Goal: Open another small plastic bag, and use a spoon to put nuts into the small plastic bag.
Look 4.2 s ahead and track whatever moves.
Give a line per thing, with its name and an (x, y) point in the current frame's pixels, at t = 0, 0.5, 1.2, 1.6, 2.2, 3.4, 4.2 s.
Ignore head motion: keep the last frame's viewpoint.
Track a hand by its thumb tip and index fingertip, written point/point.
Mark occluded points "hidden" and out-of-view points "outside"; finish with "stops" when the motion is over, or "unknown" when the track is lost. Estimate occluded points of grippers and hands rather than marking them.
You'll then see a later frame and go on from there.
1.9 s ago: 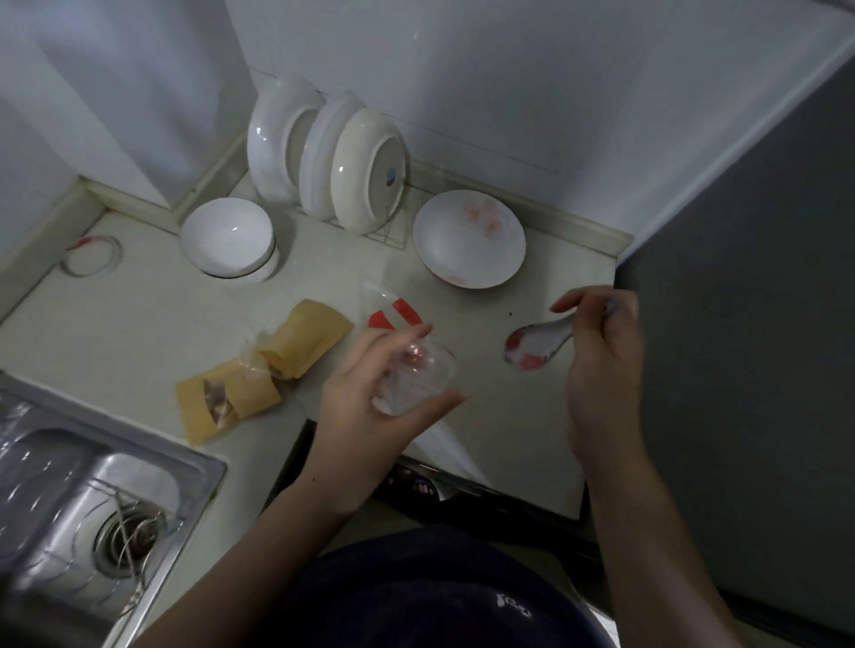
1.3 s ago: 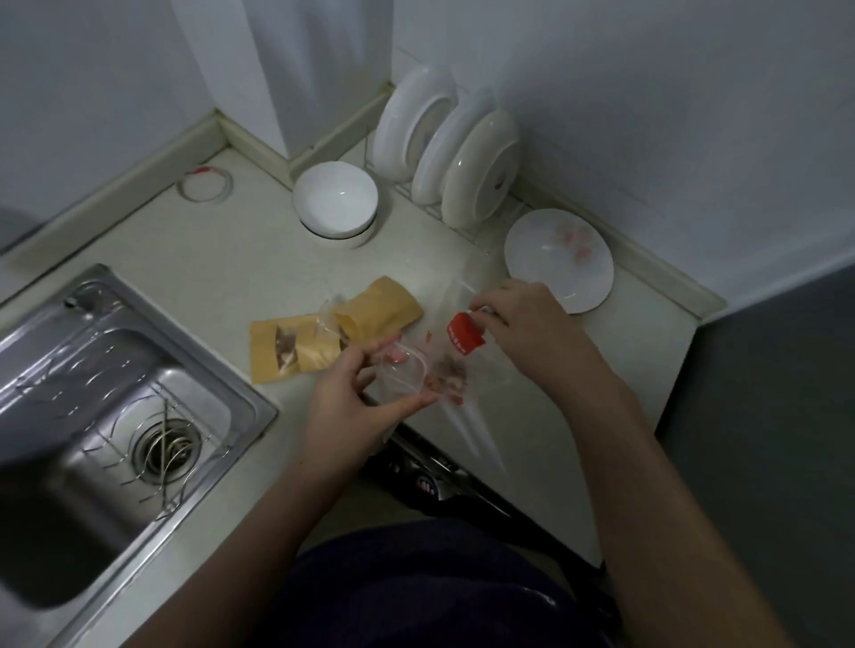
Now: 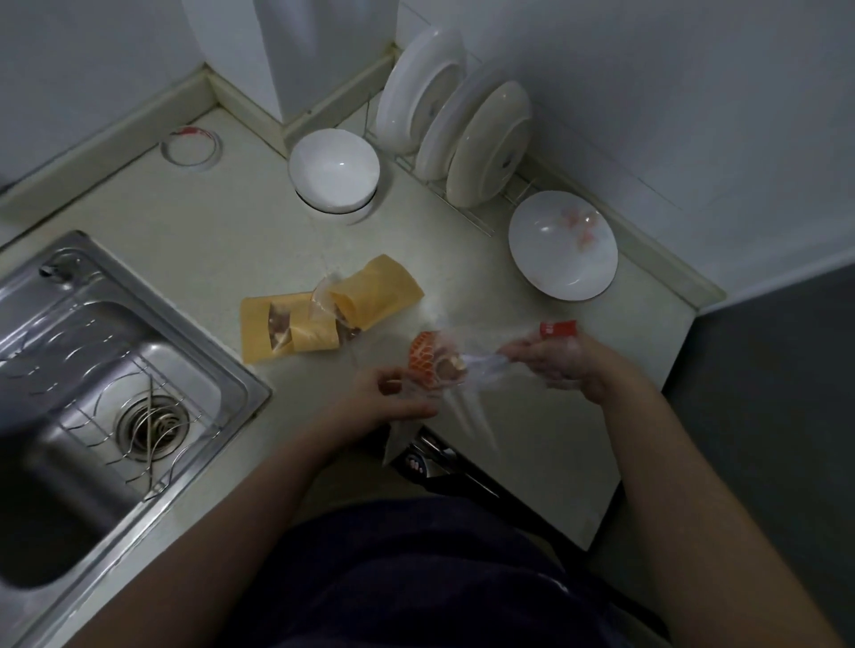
white ceramic spoon with red pattern: (478, 362) (572, 349) (572, 314) (525, 324) (586, 299) (487, 331) (495, 339)
large clear bag with red label and orange trim: (488, 358) (535, 357) (510, 341) (519, 346) (519, 346) (487, 334) (512, 339)
small clear zip bag: (409, 398) (446, 372) (460, 351) (454, 346) (447, 342) (424, 353) (435, 367)
left hand: (442, 414)/(426, 382) (475, 391)/(462, 373) (480, 380)/(475, 324) (488, 369)/(470, 316) (474, 364)/(458, 316) (452, 374)/(434, 337) (456, 386)/(445, 353)
right hand: (502, 353)/(499, 357) (613, 352)/(610, 349) (614, 302)/(613, 320) (564, 300)/(547, 319) (625, 277)/(613, 284) (493, 332)/(494, 325) (525, 340)/(525, 338)

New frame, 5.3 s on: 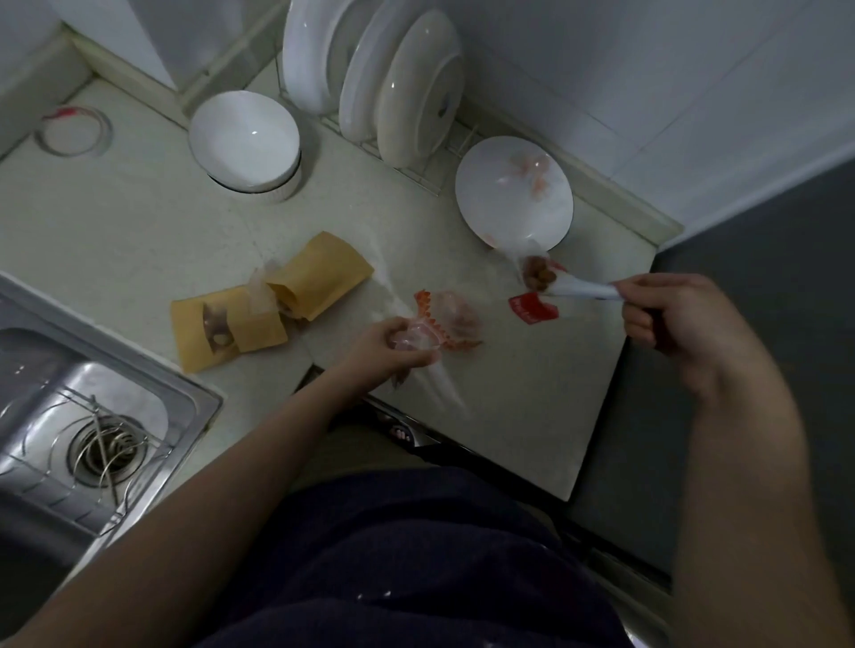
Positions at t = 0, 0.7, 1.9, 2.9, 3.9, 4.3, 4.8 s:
white ceramic spoon with red pattern: (570, 286) (504, 289) (462, 289) (463, 311) (481, 339) (550, 328) (552, 308)
large clear bag with red label and orange trim: (488, 302) (467, 290) (463, 299) (475, 323) (468, 344) (463, 334) (450, 324)
small clear zip bag: (413, 345) (420, 316) (378, 343) (398, 361) (371, 346) (378, 358) (386, 364)
left hand: (438, 355)/(421, 329) (462, 338)/(444, 292) (408, 360)/(395, 317) (418, 382)/(414, 354) (386, 348)/(390, 335) (401, 355)/(399, 347) (418, 372)/(405, 342)
right hand: (615, 289)/(607, 281) (562, 289)/(549, 300) (519, 269)/(509, 281) (515, 336)/(494, 321) (526, 350)/(513, 352) (603, 332)/(590, 342) (606, 316)/(591, 327)

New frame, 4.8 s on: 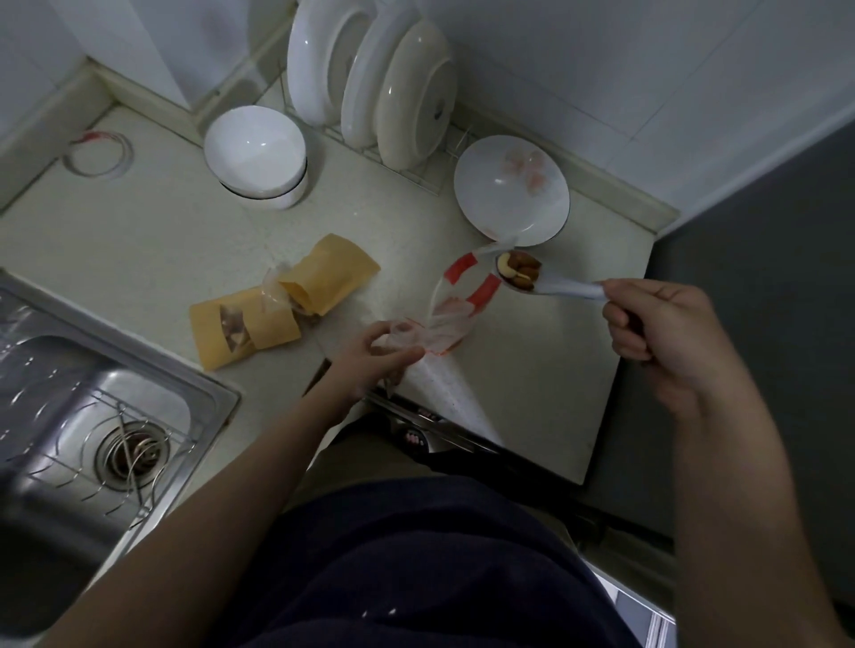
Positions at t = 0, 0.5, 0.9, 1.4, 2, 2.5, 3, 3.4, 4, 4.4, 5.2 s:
white ceramic spoon with red pattern: (550, 282) (465, 296) (442, 282) (484, 259) (458, 307) (448, 310) (456, 315) (509, 295) (608, 224) (537, 249) (462, 299)
large clear bag with red label and orange trim: (454, 302) (458, 302) (458, 302) (458, 295) (461, 308) (470, 308) (483, 316) (507, 309) (526, 252) (535, 261) (535, 261)
small clear zip bag: (395, 350) (393, 324) (392, 316) (392, 331) (377, 343) (377, 344) (386, 336) (408, 324) (443, 298) (449, 280) (345, 295)
left hand: (427, 353)/(413, 331) (423, 339)/(408, 298) (424, 326)/(406, 287) (424, 346)/(406, 310) (404, 356)/(386, 323) (405, 356)/(389, 330) (409, 344)/(399, 328) (433, 324)/(420, 316) (467, 312)/(451, 272) (472, 299)/(459, 260) (380, 300)/(358, 279)
right hand: (603, 286)/(589, 296) (520, 282)/(515, 320) (490, 278)/(475, 281) (523, 252)/(517, 258) (466, 301)/(469, 302) (468, 300)/(467, 307) (494, 306)/(490, 308) (569, 289)/(562, 291) (662, 233)/(653, 239) (593, 237)/(584, 265) (482, 322)/(484, 316)

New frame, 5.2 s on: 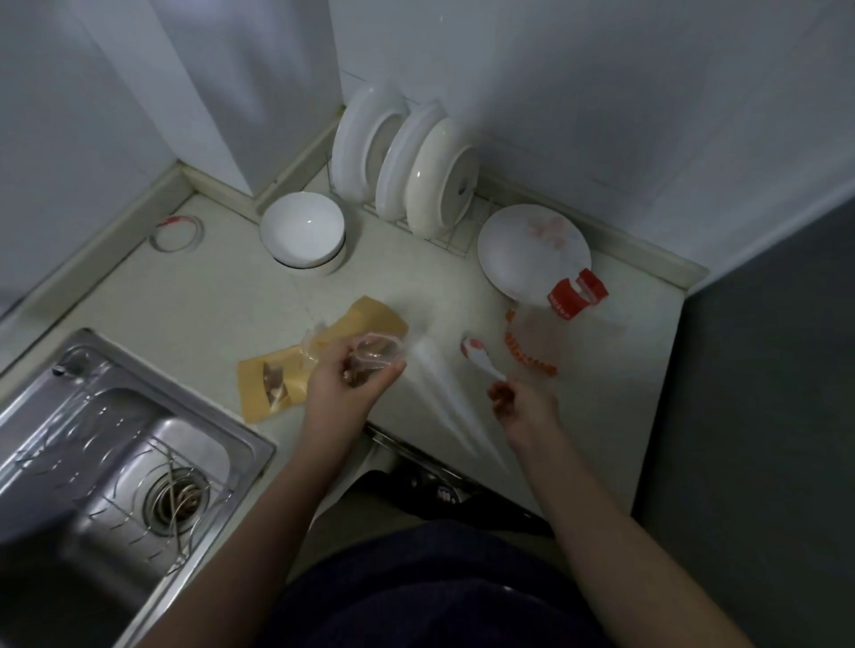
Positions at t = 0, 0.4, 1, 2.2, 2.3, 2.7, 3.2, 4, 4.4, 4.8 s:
white ceramic spoon with red pattern: (482, 359) (491, 340) stops
small clear zip bag: (370, 358) (359, 379) (425, 372) (431, 405) (429, 411) (423, 414) (419, 422) (430, 428) (431, 424) (488, 430)
left hand: (401, 363)/(383, 343) (387, 385)/(374, 366) (454, 386)/(437, 348) (397, 386)/(395, 391) (394, 388)/(391, 396) (406, 395)/(401, 399) (407, 397)/(400, 406) (427, 413)/(410, 423) (414, 412)/(408, 413) (365, 368)/(361, 357)
right hand: (504, 381)/(505, 376) (486, 364)/(495, 359) (430, 386)/(434, 374) (465, 374)/(463, 398) (462, 378)/(460, 401) (449, 391)/(450, 404) (440, 397)/(445, 411) (440, 402)/(449, 419) (431, 418)/(450, 420) (482, 427)/(488, 428)

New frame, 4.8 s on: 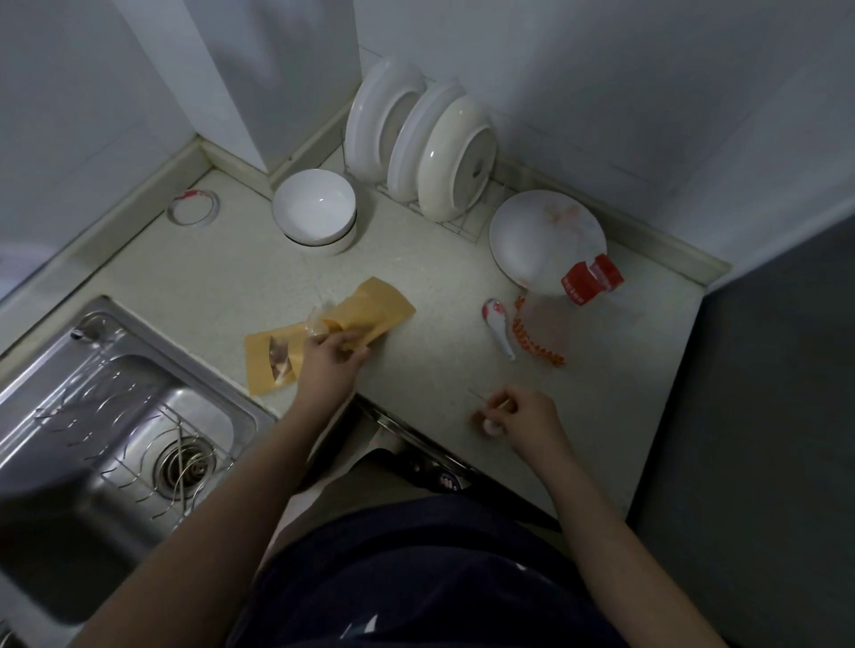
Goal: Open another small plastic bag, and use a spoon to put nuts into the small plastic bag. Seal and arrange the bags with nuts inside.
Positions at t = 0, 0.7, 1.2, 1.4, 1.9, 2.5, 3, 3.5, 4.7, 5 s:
kraft paper pouch with window: (370, 313) (410, 329) (425, 364) (444, 373) (422, 391) (430, 396) (431, 403) (430, 417) (424, 408) (446, 380)
left hand: (368, 347)/(364, 336) (383, 317)/(392, 304) (442, 397)/(447, 344) (431, 383)/(426, 327) (396, 366)/(387, 377) (396, 367)/(397, 369) (414, 375)/(409, 380) (418, 390)/(419, 395) (411, 382)/(409, 378) (326, 339)/(324, 330)
right hand: (482, 412)/(487, 413) (455, 374)/(452, 343) (464, 380)/(454, 375) (473, 370)/(466, 373) (450, 378)/(447, 368) (465, 371)/(461, 378) (465, 377)/(463, 393) (459, 391)/(458, 406) (451, 396)/(458, 403) (484, 380)/(477, 384)

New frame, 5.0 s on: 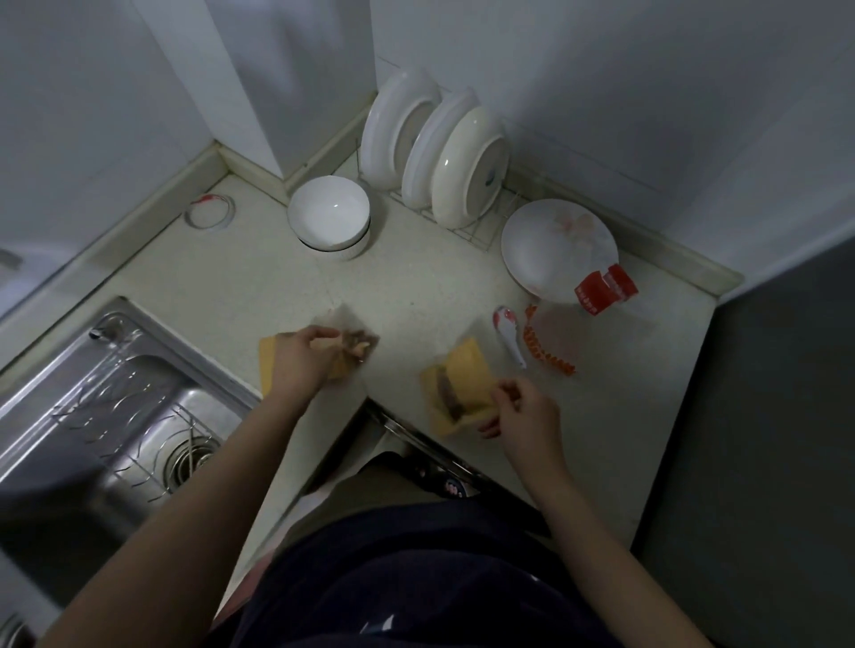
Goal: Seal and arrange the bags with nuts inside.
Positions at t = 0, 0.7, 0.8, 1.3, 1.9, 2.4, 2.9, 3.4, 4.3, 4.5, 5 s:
small clear zip bag: (350, 337) (355, 336) (356, 336) (439, 383) (446, 403) (451, 404) (445, 416) (445, 428) (438, 421) (419, 387) (405, 337)
left hand: (339, 344)/(337, 334) (355, 332)/(344, 333) (355, 332)/(351, 334) (421, 370)/(429, 376) (420, 386)/(416, 383) (426, 389)/(422, 391) (428, 399)/(422, 404) (442, 406)/(431, 406) (428, 402)/(417, 398) (408, 374)/(408, 375) (365, 347)/(331, 322)
right hand: (496, 387)/(489, 392) (486, 413)/(493, 386) (489, 412)/(488, 387) (452, 396)/(460, 352) (468, 388)/(468, 389) (475, 391)/(475, 397) (467, 398)/(469, 409) (460, 402)/(459, 409) (456, 404)/(455, 405) (466, 394)/(455, 381) (457, 406)/(450, 392)

